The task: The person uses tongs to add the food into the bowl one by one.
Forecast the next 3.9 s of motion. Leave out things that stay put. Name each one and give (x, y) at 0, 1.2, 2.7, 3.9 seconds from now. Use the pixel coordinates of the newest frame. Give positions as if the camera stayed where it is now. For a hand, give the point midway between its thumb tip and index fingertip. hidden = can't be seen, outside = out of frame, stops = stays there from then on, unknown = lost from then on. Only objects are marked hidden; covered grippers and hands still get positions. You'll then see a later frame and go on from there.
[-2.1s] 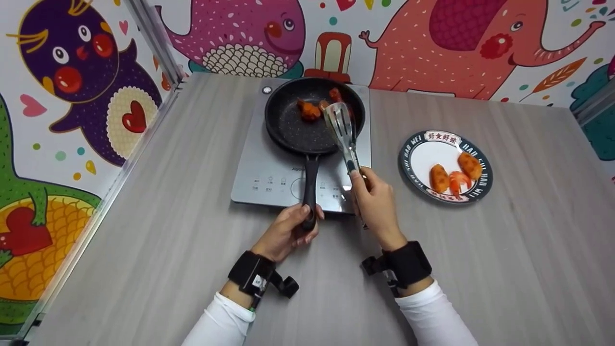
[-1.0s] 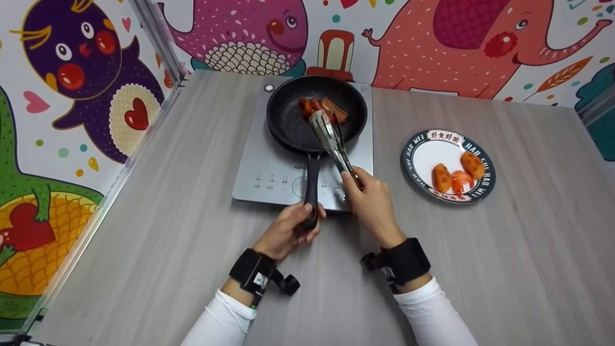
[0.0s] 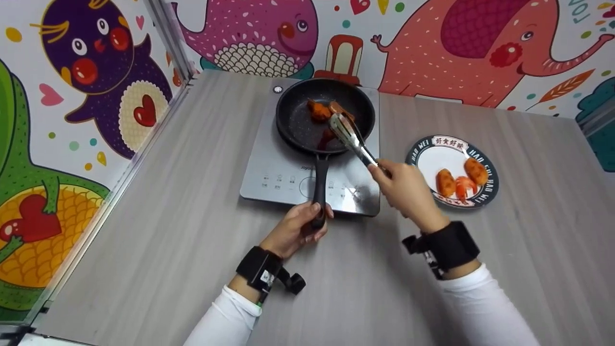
metal tongs: (359, 148) (353, 140) (359, 131) (379, 156)
dark red sausage: (326, 137) (326, 137) (337, 126) (343, 125)
right hand: (369, 174) (371, 158) (377, 153) (384, 171)

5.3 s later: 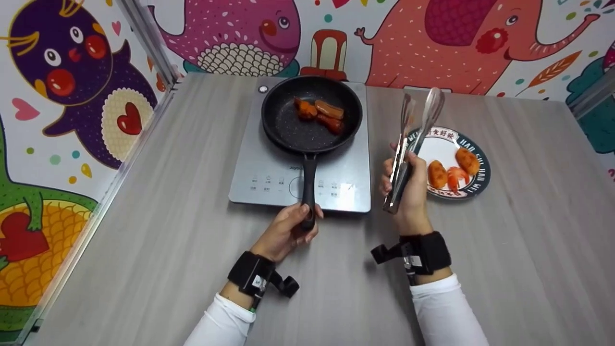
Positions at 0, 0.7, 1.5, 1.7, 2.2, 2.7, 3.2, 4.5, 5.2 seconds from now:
metal tongs: (408, 149) (420, 172) (456, 180) (457, 180) (450, 175) (449, 174) (452, 168) (384, 143) (350, 156)
orange chicken wing: (468, 161) (468, 161) (468, 161) (468, 161) (464, 155) (460, 150) (464, 138) (380, 68) (325, 96)
right hand: (400, 152) (417, 170) (456, 175) (458, 175) (453, 173) (451, 172) (452, 165) (379, 159) (353, 171)

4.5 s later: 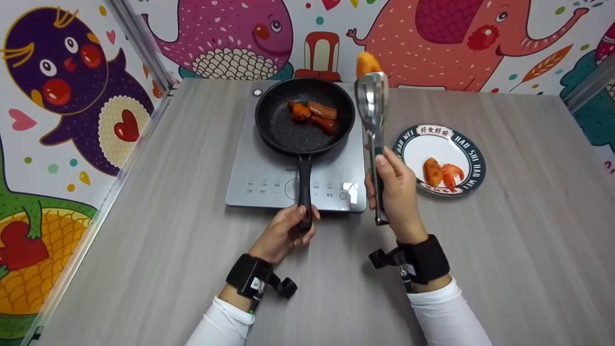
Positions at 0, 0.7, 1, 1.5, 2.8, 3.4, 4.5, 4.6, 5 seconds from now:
metal tongs: (376, 142) (343, 156) (340, 158) (340, 162) (326, 154) (315, 139) (295, 127) (296, 127) (313, 131)
orange chicken wing: (369, 68) (316, 98) (308, 106) (308, 113) (299, 118) (298, 123) (283, 115) stops
right hand: (371, 158) (346, 170) (344, 172) (344, 173) (334, 167) (329, 157) (304, 147) (304, 148) (313, 143)

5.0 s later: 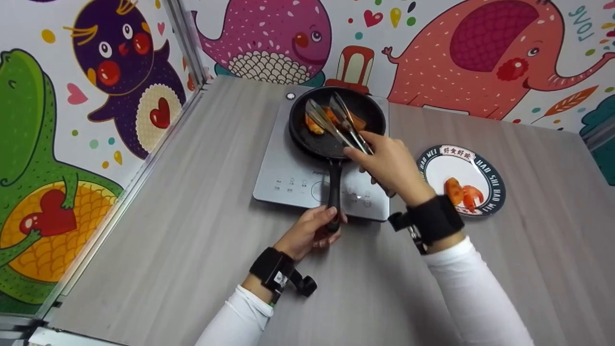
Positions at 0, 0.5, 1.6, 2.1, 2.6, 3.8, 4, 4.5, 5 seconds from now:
metal tongs: (350, 137) (355, 161) (366, 164) (402, 161) (433, 169) (444, 193) (446, 194) (429, 193) (426, 191)
orange chicken wing: (454, 191) (454, 191) (454, 191) (454, 191) (454, 191) (454, 191) (454, 191) (439, 172) (435, 165)
right hand: (348, 149) (357, 173) (371, 178) (399, 173) (427, 170) (445, 187) (447, 190) (430, 188) (426, 186)

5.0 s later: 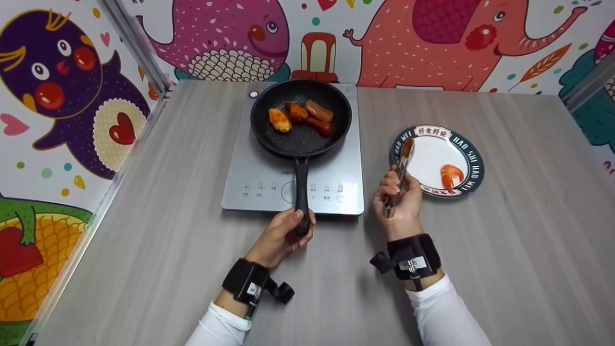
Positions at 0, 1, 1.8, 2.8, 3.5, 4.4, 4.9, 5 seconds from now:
metal tongs: (398, 179) (392, 158) (331, 170) (324, 176) stops
orange chicken wing: (407, 149) (407, 103) (315, 103) (304, 119) stops
right hand: (398, 174) (389, 159) (331, 182) (325, 185) (327, 183) stops

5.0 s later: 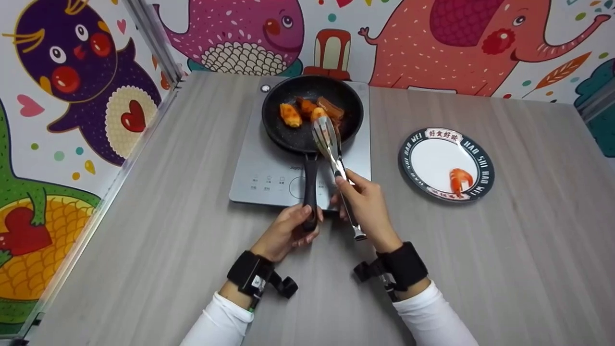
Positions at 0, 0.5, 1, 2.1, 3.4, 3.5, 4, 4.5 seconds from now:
metal tongs: (337, 171) (338, 171) (342, 170) (343, 170) (349, 168) (351, 166) (347, 154) (336, 143)
orange chicken wing: (319, 117) (316, 120) (318, 118) (317, 120) (320, 120) (320, 119) (314, 123) (311, 129)
right hand: (337, 177) (336, 177) (339, 178) (341, 179) (349, 176) (350, 173) (348, 167) (342, 163)

